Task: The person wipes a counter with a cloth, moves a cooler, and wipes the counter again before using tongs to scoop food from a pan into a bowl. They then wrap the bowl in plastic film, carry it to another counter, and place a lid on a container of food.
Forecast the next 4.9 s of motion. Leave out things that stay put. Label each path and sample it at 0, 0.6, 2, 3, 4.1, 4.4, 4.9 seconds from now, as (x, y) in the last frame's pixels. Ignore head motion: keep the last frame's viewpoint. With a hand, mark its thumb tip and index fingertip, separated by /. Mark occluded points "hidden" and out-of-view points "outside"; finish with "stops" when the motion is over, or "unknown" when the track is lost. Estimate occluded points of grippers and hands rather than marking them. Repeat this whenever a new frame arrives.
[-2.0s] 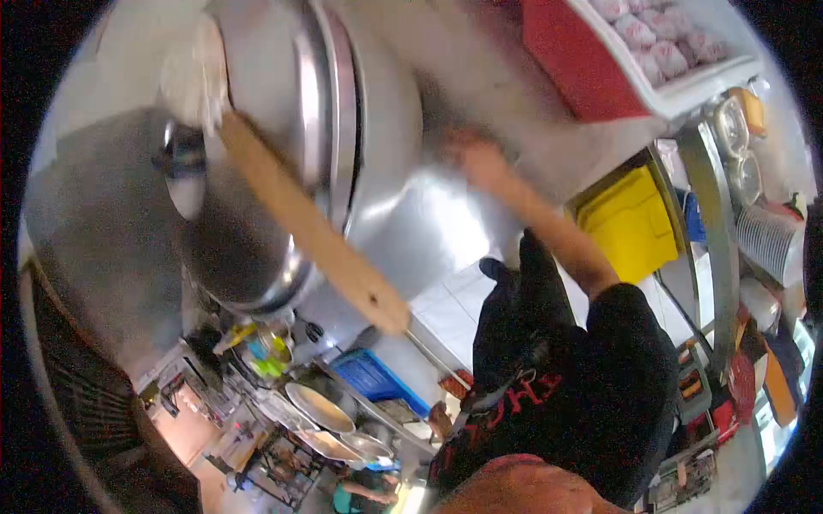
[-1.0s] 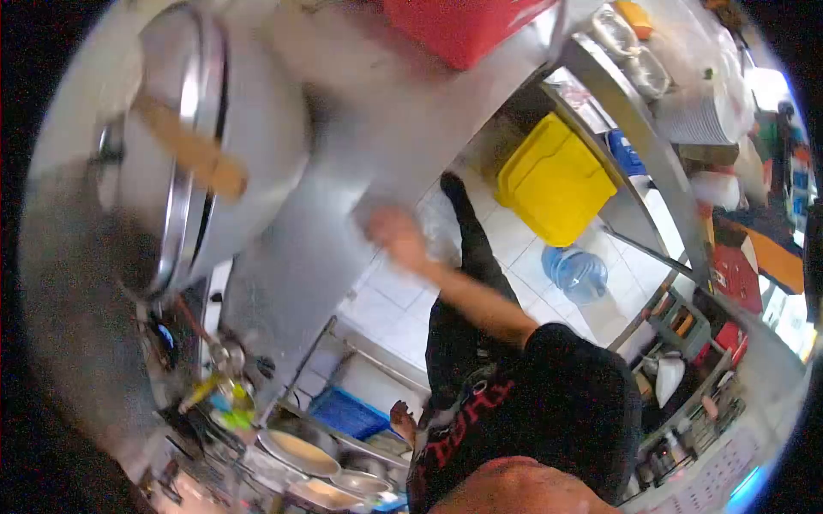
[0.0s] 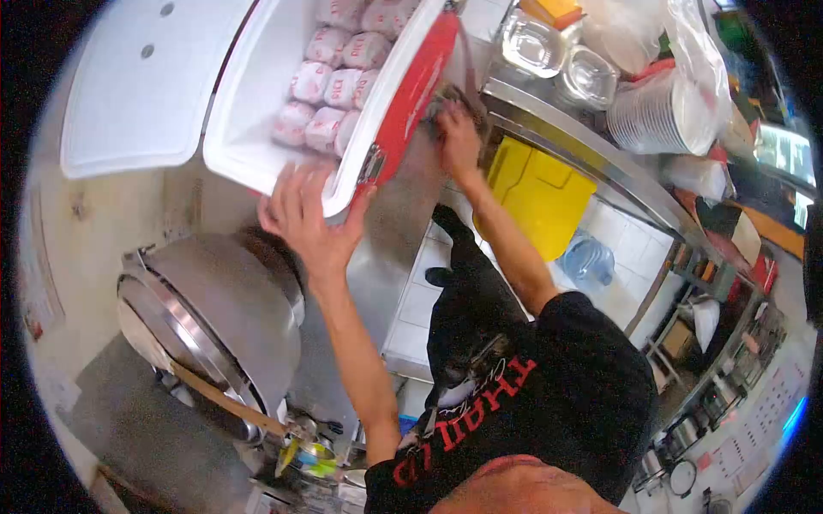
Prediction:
grey cleaning cloth: (455, 111) (457, 107) (336, 30) (577, 39) (588, 335) (589, 336) (473, 354)
red cooler with hinged lid: (337, 100) (332, 95) (350, 204) (344, 156) (326, 175) (325, 168) (340, 140)
left hand: (366, 187)/(324, 168) (374, 208)/(335, 218) (368, 327)/(357, 329) (384, 322)/(354, 326) (209, 336)/(169, 326) (226, 342)/(184, 326) (223, 304)/(215, 276)
right hand: (437, 141)/(438, 125) (444, 129)/(445, 110) (350, 39)/(340, 40) (599, 60)/(582, 23) (599, 320)/(601, 301) (596, 326)/(596, 304) (464, 348)/(448, 335)

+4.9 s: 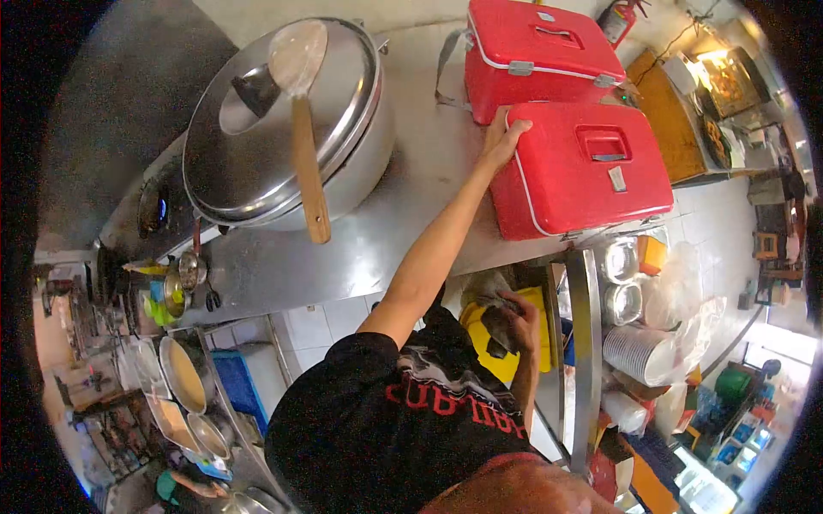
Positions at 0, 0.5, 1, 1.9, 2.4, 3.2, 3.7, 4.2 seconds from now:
grey cleaning cloth: (502, 324) (476, 245) (304, 290) (251, 302) (239, 302) (214, 249) (223, 311) (206, 316)
red cooler with hinged lid: (581, 170) (564, 172) (538, 192) stops
black-handled scissors: (212, 298) (212, 298) (212, 298) (212, 298) (213, 295) (235, 355) (238, 384) (248, 392)
left hand: (529, 122)/(518, 110) (491, 159)/(474, 134) (300, 345)/(298, 340) (231, 358)/(231, 356) (211, 299)/(200, 298) (228, 360)/(226, 355) (233, 391)/(230, 387) (242, 398)/(240, 394)
right hand: (504, 314)/(503, 297) (463, 237)/(465, 220) (323, 304)/(309, 291) (263, 317)/(249, 309) (247, 315)/(239, 306) (219, 261)/(207, 252) (231, 321)/(217, 319) (216, 323)/(208, 328)

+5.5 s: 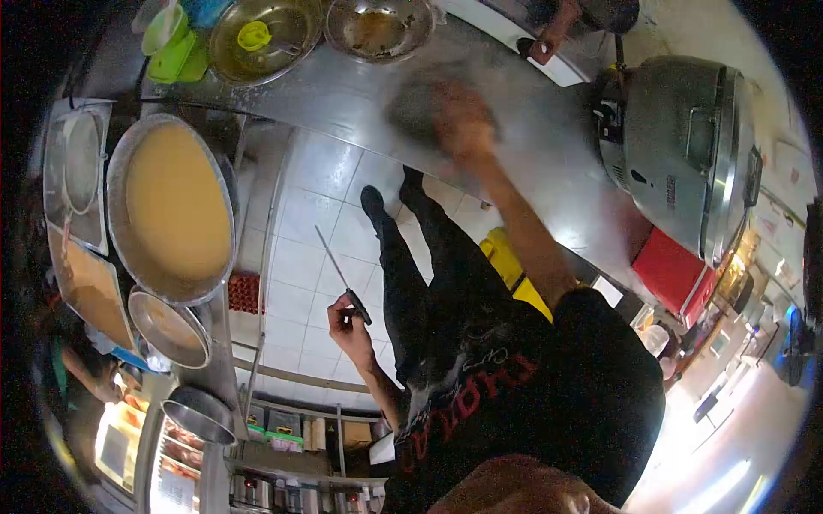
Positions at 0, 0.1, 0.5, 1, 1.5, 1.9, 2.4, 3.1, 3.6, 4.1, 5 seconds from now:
grey cleaning cloth: (437, 108) (507, 106) (469, 142) (472, 105) (520, 102) (481, 118) (570, 186) (638, 92) (550, 23) outside outside
black-handled scissors: (351, 296) (353, 292) (353, 278) (386, 252) (397, 248) (399, 246) (509, 170) (556, 174) stops
square grill pan with brown handle: (597, 13) (597, 13) (597, 13) (597, 13) (597, 13) (597, 13) (597, 13) (597, 13) outside outside outside
left hand: (356, 312)/(350, 300) (358, 310)/(352, 298) (355, 294)/(351, 283) (386, 272)/(383, 257) (396, 269)/(395, 256) (397, 266)/(396, 252) (509, 194)/(499, 173) (554, 74)/(530, 52) (571, 68)/(560, 33) (582, 62)/(575, 44) (377, 72)/(375, 75)
right hand: (440, 117)/(439, 90) (492, 111)/(499, 87) (482, 148)/(483, 124) (479, 104)/(479, 80) (513, 104)/(517, 78) (485, 125)/(490, 105) (568, 194)/(584, 182) (628, 109)/(644, 98) (533, 39)/(554, 35) (476, 14)/(498, 3) outside

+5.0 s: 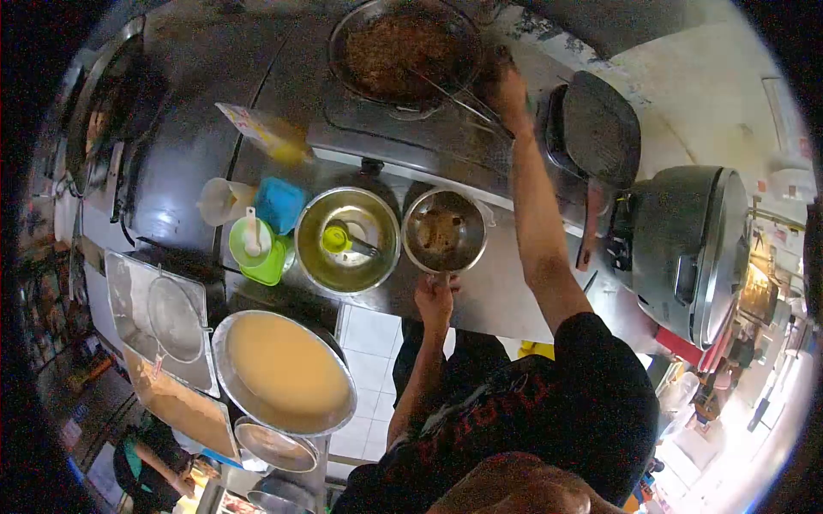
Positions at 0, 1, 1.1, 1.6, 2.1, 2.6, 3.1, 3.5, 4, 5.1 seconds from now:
grey cleaning cloth: (496, 72) (488, 231) (537, 269) (444, 219) (456, 250) (443, 285) (463, 345) (444, 335) (470, 273) (345, 283)
small steel bowl with food residue: (444, 231) (435, 362) (430, 363) (427, 382) (427, 406) (455, 384) (544, 277) (566, 286) stops
steel bowl with green scoop: (347, 240) (347, 240) (347, 240) (347, 240) (347, 240) (347, 240) (347, 240) (347, 240) (350, 244) (410, 396)
left hand: (445, 275)/(441, 272) (431, 394)/(429, 383) (426, 394)/(423, 383) (423, 414)/(419, 402) (425, 437)/(417, 425) (441, 419)/(429, 407) (520, 298)/(516, 298) (494, 301)/(488, 296) (358, 285)/(350, 280) (423, 426)/(412, 417)
right hand: (495, 81)/(493, 60) (499, 238)/(482, 214) (529, 264)/(528, 237) (427, 239)/(419, 211) (454, 270)/(438, 252) (430, 334)/(419, 325) (469, 349)/(454, 346) (459, 337)/(447, 329) (458, 281)/(461, 258) (345, 295)/(322, 296)

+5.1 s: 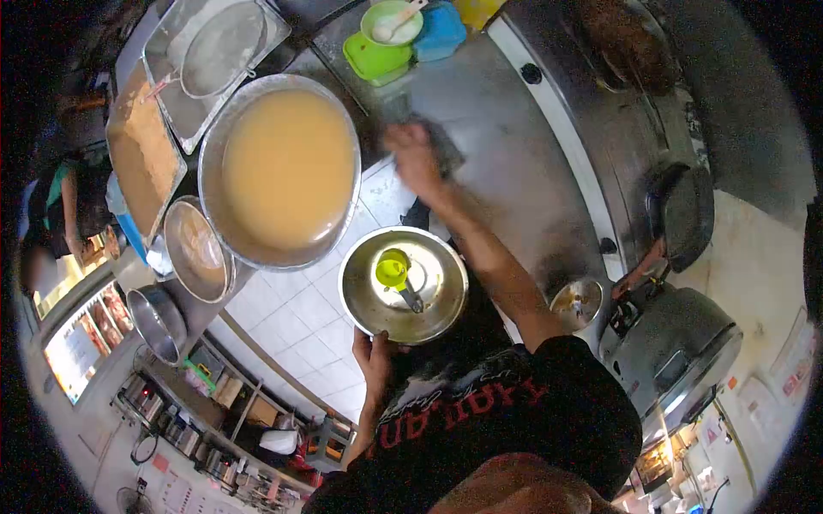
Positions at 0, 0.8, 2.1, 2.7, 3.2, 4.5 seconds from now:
grey cleaning cloth: (419, 139) (412, 137) (531, 145) (486, 116) (497, 275) (556, 62)
steel bowl with green scoop: (403, 285) (395, 314) (430, 276) (387, 283) (424, 243) (459, 193)
left hand: (383, 329)/(377, 312) (379, 350)/(374, 336) (400, 318)/(389, 297) (360, 330)/(350, 310) (395, 291)/(387, 274) (428, 223)/(429, 213)
right hand: (409, 149)/(388, 131) (392, 154)/(380, 133) (511, 138)/(523, 121) (466, 118)/(478, 101) (470, 289)/(471, 263) (536, 57)/(546, 36)

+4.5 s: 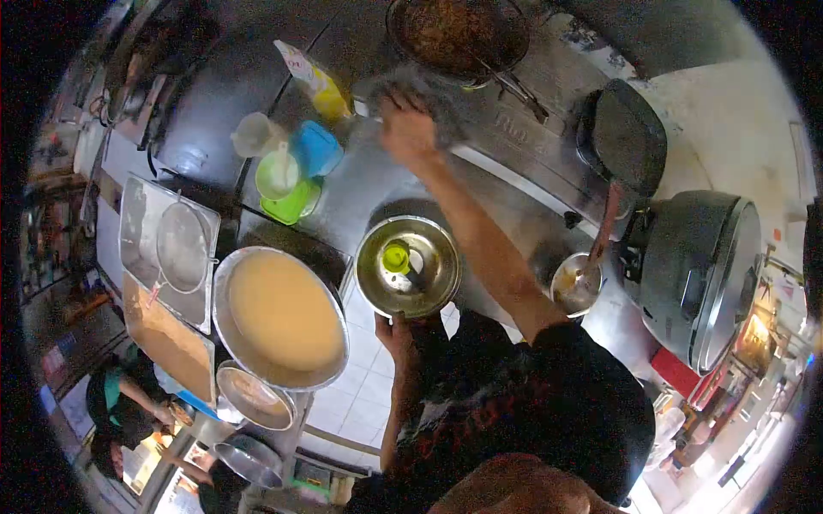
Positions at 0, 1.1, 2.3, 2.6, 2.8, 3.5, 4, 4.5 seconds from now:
grey cleaning cloth: (411, 108) (504, 136) (528, 194) (525, 178) (523, 173) (517, 165) (469, 273) (486, 272)
steel bowl with green scoop: (408, 267) (380, 244) (376, 240) stops
black stove knob: (408, 133) (408, 133) (408, 133) (408, 133) (386, 128) (403, 121) stops
left hand: (397, 305)/(395, 296) (376, 287)/(369, 275) (393, 291)/(378, 280) (391, 140)/(377, 130) (396, 122)/(371, 113) (385, 133)/(371, 122) (377, 274)/(380, 268) (386, 255)/(380, 243)
right hand: (393, 118)/(388, 92) (493, 149)/(493, 122) (527, 224)/(537, 199) (527, 197)/(533, 166) (525, 194)/(530, 159) (519, 185)/(524, 156) (476, 271)/(477, 256) (483, 279)/(491, 254)

